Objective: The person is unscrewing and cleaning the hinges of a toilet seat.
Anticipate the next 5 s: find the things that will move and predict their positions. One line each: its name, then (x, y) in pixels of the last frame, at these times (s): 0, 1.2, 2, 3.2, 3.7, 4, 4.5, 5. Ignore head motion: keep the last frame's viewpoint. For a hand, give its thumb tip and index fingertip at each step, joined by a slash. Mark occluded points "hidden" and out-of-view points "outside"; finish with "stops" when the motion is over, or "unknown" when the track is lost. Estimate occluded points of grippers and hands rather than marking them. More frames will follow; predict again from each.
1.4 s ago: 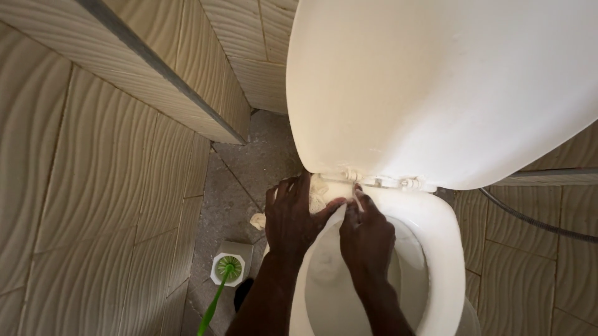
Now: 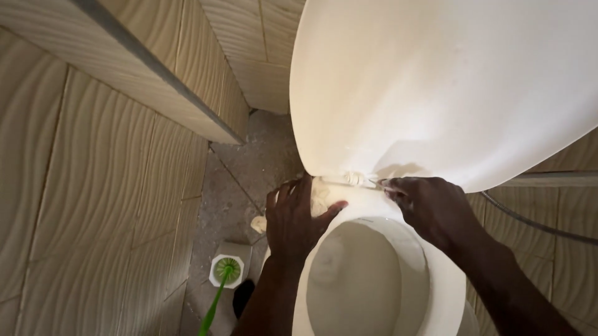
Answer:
small orange-handled toothbrush: (389, 189) (387, 187) (377, 204) (379, 187) (362, 184) (358, 204) (355, 189) (355, 199)
right hand: (390, 194)/(386, 189) (395, 189)/(380, 183) (377, 204)/(373, 194) (371, 195)/(373, 185) (362, 187)/(370, 180) (355, 216)/(360, 207) (352, 197)/(357, 186) (351, 208)/(360, 200)

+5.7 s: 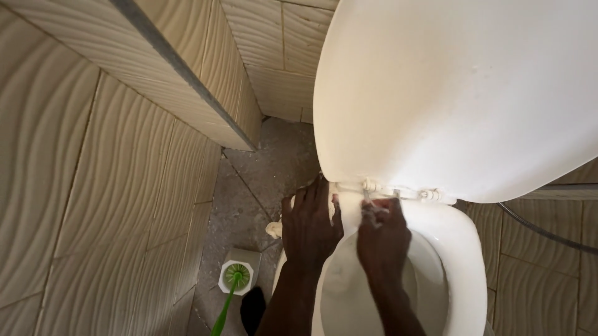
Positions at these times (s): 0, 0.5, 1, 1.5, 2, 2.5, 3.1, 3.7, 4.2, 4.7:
small orange-handled toothbrush: (368, 203) (348, 199) (341, 195) (346, 186) (343, 181) (339, 154) (372, 198) (367, 205) (364, 201) (346, 202)
right hand: (368, 207)/(375, 209) (353, 201)/(354, 201) (348, 202)/(350, 197) (356, 193)/(352, 188) (346, 186)/(345, 179) (345, 160)/(347, 156) (368, 205)/(371, 204) (346, 203)/(357, 209) (363, 202)/(365, 210) (347, 206)/(351, 215)

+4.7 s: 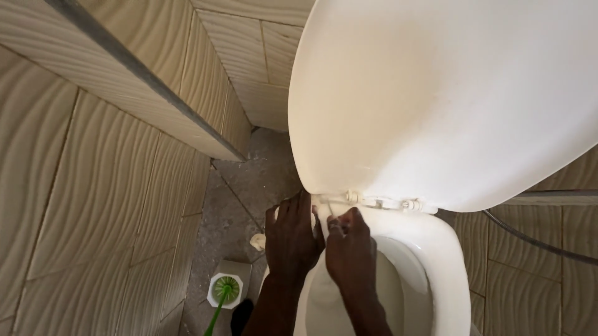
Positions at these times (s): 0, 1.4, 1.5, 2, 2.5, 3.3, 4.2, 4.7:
small orange-handled toothbrush: (333, 215) (346, 221) (350, 218) (352, 214) (355, 197) (355, 188) (354, 192) (352, 193)
right hand: (333, 219)/(338, 228) (345, 222)/(347, 232) (347, 225)/(349, 234) (351, 216)/(357, 220) (401, 179)/(404, 179) (366, 185)/(369, 184) (358, 190)/(361, 182) (357, 194)/(361, 188)

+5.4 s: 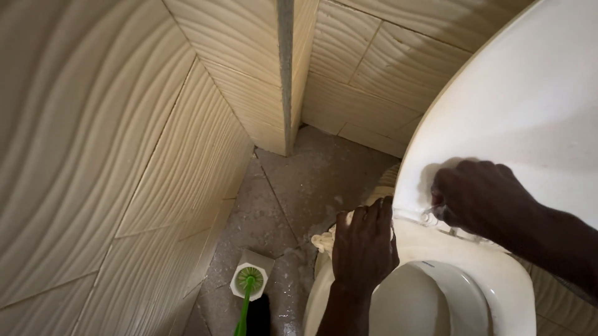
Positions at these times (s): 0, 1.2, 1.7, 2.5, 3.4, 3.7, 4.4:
small orange-handled toothbrush: (433, 207) (424, 210) (433, 212) (449, 214) (467, 224) (464, 224) (465, 220)
right hand: (442, 211)/(444, 203) (435, 211)/(441, 200) (431, 213)/(431, 194) (461, 217)/(456, 209) (479, 234)/(466, 225) (476, 232)/(463, 221) (480, 226)/(465, 217)

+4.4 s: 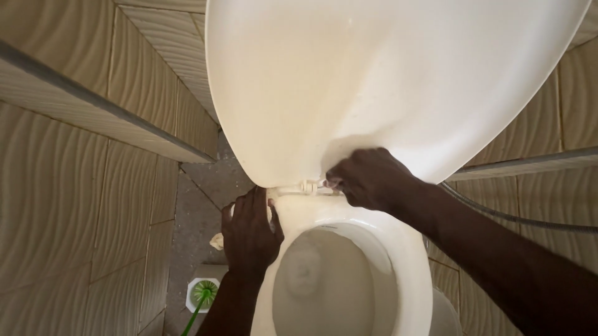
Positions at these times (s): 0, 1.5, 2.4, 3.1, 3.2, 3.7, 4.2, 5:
small orange-handled toothbrush: (329, 184) (344, 204) (342, 200) (336, 201) (343, 202) (340, 204) (339, 203) (337, 207)
right hand: (341, 186)/(331, 181) (338, 212)/(342, 209) (336, 208)/(340, 205) (336, 209)/(341, 205) (336, 207)/(340, 204) (334, 211)/(341, 208) stops

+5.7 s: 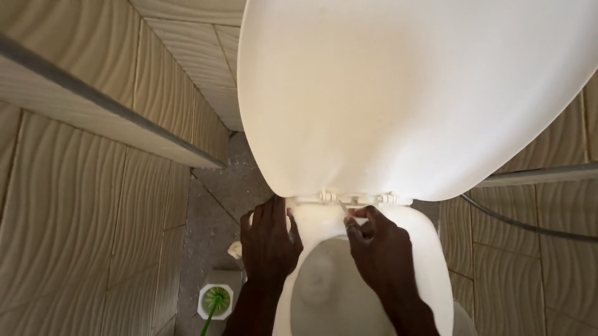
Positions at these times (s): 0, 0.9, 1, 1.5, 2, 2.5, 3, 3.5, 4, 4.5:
small orange-handled toothbrush: (349, 214) (333, 206) (333, 207) (336, 206) (375, 216) (389, 214) (386, 213) (383, 209) (382, 207) (384, 226)
right hand: (350, 220)/(354, 216) (330, 211)/(332, 206) (328, 218)/(332, 220) (333, 216)/(336, 211) (368, 223)/(370, 213) (387, 224)/(391, 214) (379, 216)/(385, 206) (381, 209)/(373, 208) (378, 212)/(373, 206) (384, 211)/(375, 206)

